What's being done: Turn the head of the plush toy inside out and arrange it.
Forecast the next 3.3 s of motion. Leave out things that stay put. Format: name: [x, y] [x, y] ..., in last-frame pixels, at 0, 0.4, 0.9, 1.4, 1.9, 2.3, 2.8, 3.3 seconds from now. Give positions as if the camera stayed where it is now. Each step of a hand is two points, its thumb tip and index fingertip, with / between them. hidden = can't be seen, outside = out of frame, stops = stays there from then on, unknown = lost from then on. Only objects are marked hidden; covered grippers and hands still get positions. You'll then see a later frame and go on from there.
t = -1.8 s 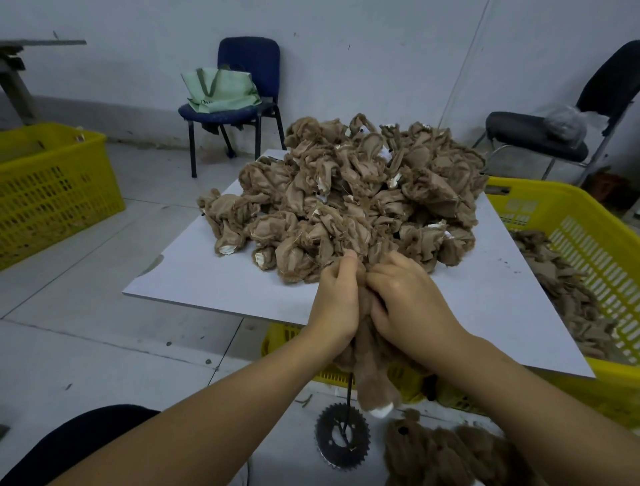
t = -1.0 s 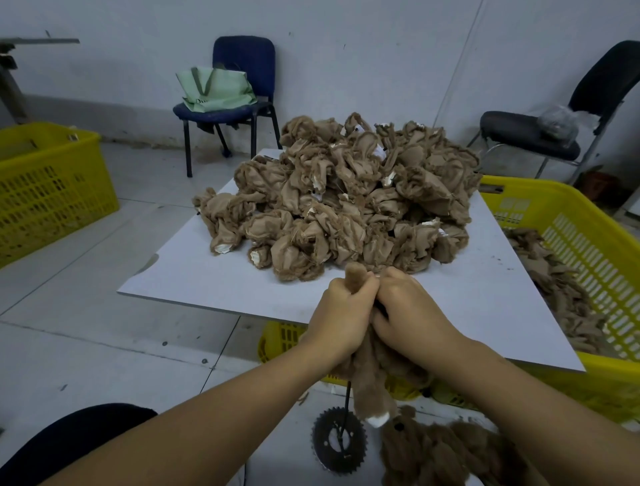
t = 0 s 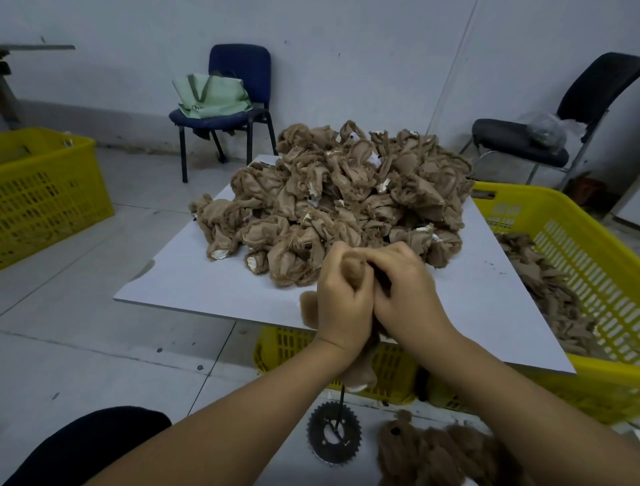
brown unstuffed plush toy: [360, 326] [358, 328] [355, 343] [364, 346] [344, 334] [329, 354] [324, 360] [339, 373]
left hand: [363, 254]/[363, 269] [365, 259]/[358, 279] [350, 281]/[353, 295] [312, 331]/[313, 331] [313, 278]/[330, 283] [298, 255]/[315, 231] [361, 250]/[383, 282] [338, 286]/[366, 291]
right hand: [363, 272]/[349, 254] [354, 274]/[347, 284] [359, 301]/[352, 304] [310, 271]/[322, 279] [341, 257]/[342, 298] [317, 278]/[308, 303] unknown

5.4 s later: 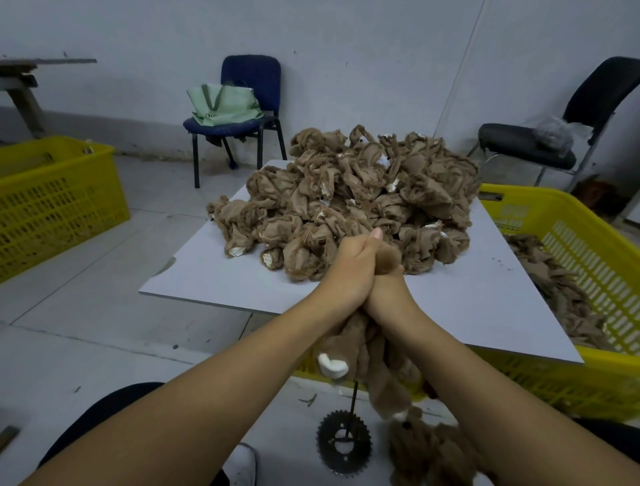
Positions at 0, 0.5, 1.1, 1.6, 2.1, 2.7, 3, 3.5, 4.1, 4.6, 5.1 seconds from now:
brown unstuffed plush toy: [362, 336] [352, 342] [354, 344] [349, 329] [341, 331] [335, 337] [337, 327] [343, 326] [341, 328] [342, 328] [345, 336]
left hand: [372, 231]/[384, 263] [357, 251]/[353, 269] [364, 267]/[343, 279] [364, 255]/[346, 274] [369, 248]/[344, 272] [356, 233]/[341, 269] [367, 246]/[343, 270] [385, 244]/[353, 261] [375, 255]/[349, 269] [362, 245]/[349, 267] [354, 288]/[337, 293]

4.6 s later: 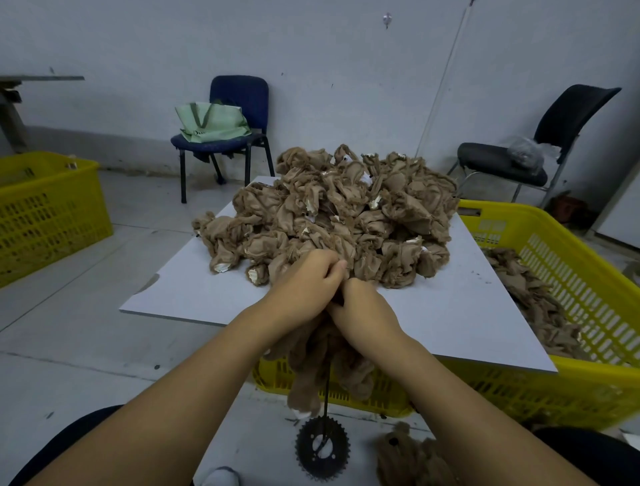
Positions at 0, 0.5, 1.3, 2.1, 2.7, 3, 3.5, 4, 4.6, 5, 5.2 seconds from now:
brown unstuffed plush toy: [325, 343] [328, 350] [341, 322] [334, 303] [324, 334] [321, 339] [321, 315] [325, 332] [323, 316] stops
left hand: [343, 261]/[330, 283] [336, 303]/[320, 308] [310, 265]/[309, 264] [305, 335]/[316, 317] [324, 312]/[339, 267] [309, 289]/[306, 281] [298, 275]/[287, 270] [307, 300]/[313, 297] [299, 285]/[285, 279] [305, 278]/[304, 287] [289, 274]/[291, 281]
right hand: [325, 296]/[331, 298] [340, 310]/[341, 317] [353, 302]/[357, 317] [335, 286]/[344, 266] [319, 333]/[330, 317] [318, 332]/[336, 333] [331, 300]/[333, 289] [330, 319]/[345, 328] [337, 287]/[332, 293] [334, 286]/[332, 296] [328, 277]/[331, 289]

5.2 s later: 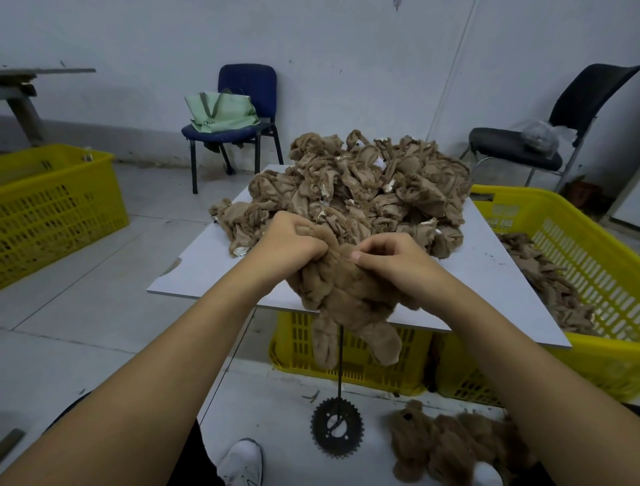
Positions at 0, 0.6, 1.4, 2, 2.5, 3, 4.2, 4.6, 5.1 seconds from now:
brown unstuffed plush toy: [346, 286] [338, 300] [341, 295] [341, 297] [354, 308] [362, 302] [353, 315] [358, 315] [356, 302]
left hand: [312, 251]/[315, 257] [310, 266]/[311, 271] [309, 266]/[322, 268] [317, 269]/[324, 273] [331, 277]/[333, 285] [352, 258]/[354, 269] [344, 265]/[345, 270] [346, 262]/[353, 229] [345, 237]/[348, 260]
right hand: [351, 253]/[353, 265] [327, 265]/[335, 258] [341, 254]/[347, 262] [340, 247]/[346, 269] [350, 264]/[345, 280] [357, 260]/[338, 260] [353, 275]/[347, 276] [352, 266]/[338, 253] [351, 253]/[351, 255]

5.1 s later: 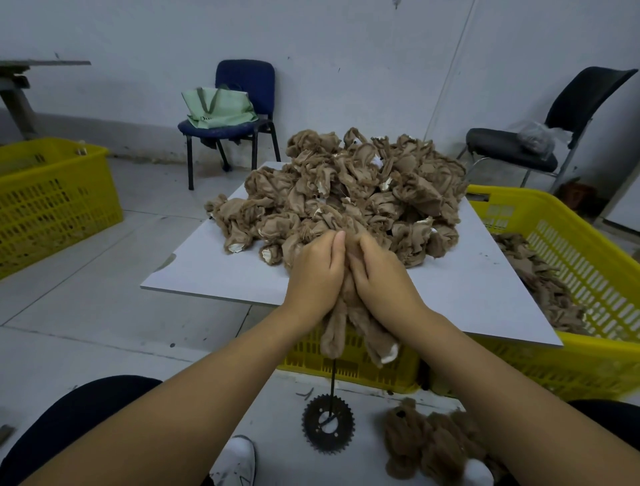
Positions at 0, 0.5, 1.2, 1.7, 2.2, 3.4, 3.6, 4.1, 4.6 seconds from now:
brown unstuffed plush toy: [350, 299] [351, 298] [350, 300] [360, 302] [360, 308] [342, 311] [342, 313] [344, 307] [350, 316]
left hand: [340, 234]/[343, 257] [348, 228]/[347, 263] [335, 243]/[336, 264] [342, 253]/[346, 235] [344, 261]/[348, 263] [340, 249]/[334, 258] [355, 260]/[338, 273] [357, 240]/[360, 263] [366, 239]/[347, 275]
right hand: [346, 250]/[346, 252] [353, 252]/[350, 261] [350, 261]/[343, 264] [352, 257]/[340, 255] [353, 267]/[341, 269] [340, 275]/[342, 278] [346, 286]/[352, 293] [345, 262]/[345, 260] [350, 275]/[347, 259]

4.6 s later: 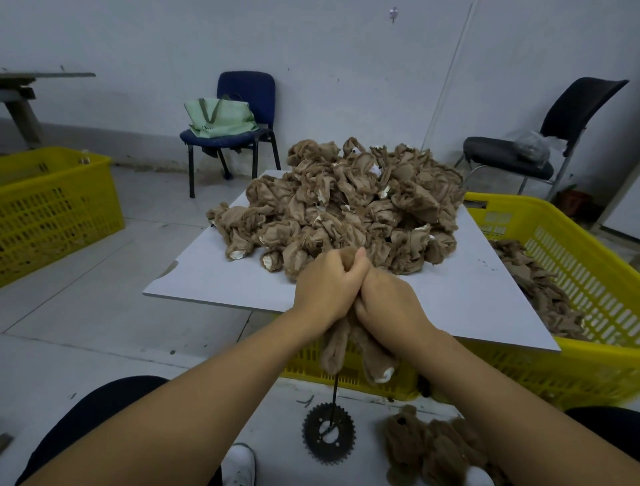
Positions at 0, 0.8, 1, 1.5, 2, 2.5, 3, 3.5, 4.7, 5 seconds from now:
brown unstuffed plush toy: [350, 321] [339, 319] [341, 319] [339, 314] [338, 313] [341, 313] [349, 318] [349, 315] [353, 286] [357, 275]
left hand: [365, 245]/[346, 280] [360, 256]/[358, 275] [360, 259]/[350, 274] [365, 256]/[349, 273] [360, 251]/[352, 266] [342, 249]/[338, 260] [365, 246]/[353, 272] [366, 242]/[368, 262] [360, 251]/[356, 250] [341, 252]/[344, 248]
right hand: [350, 281]/[347, 264] [345, 281]/[350, 289] [346, 287]/[350, 294] [348, 283]/[350, 289] [345, 281]/[346, 286] [344, 271]/[346, 274] [351, 280]/[350, 278] [351, 272]/[352, 273] [363, 243]/[375, 275] [334, 300]/[351, 276]

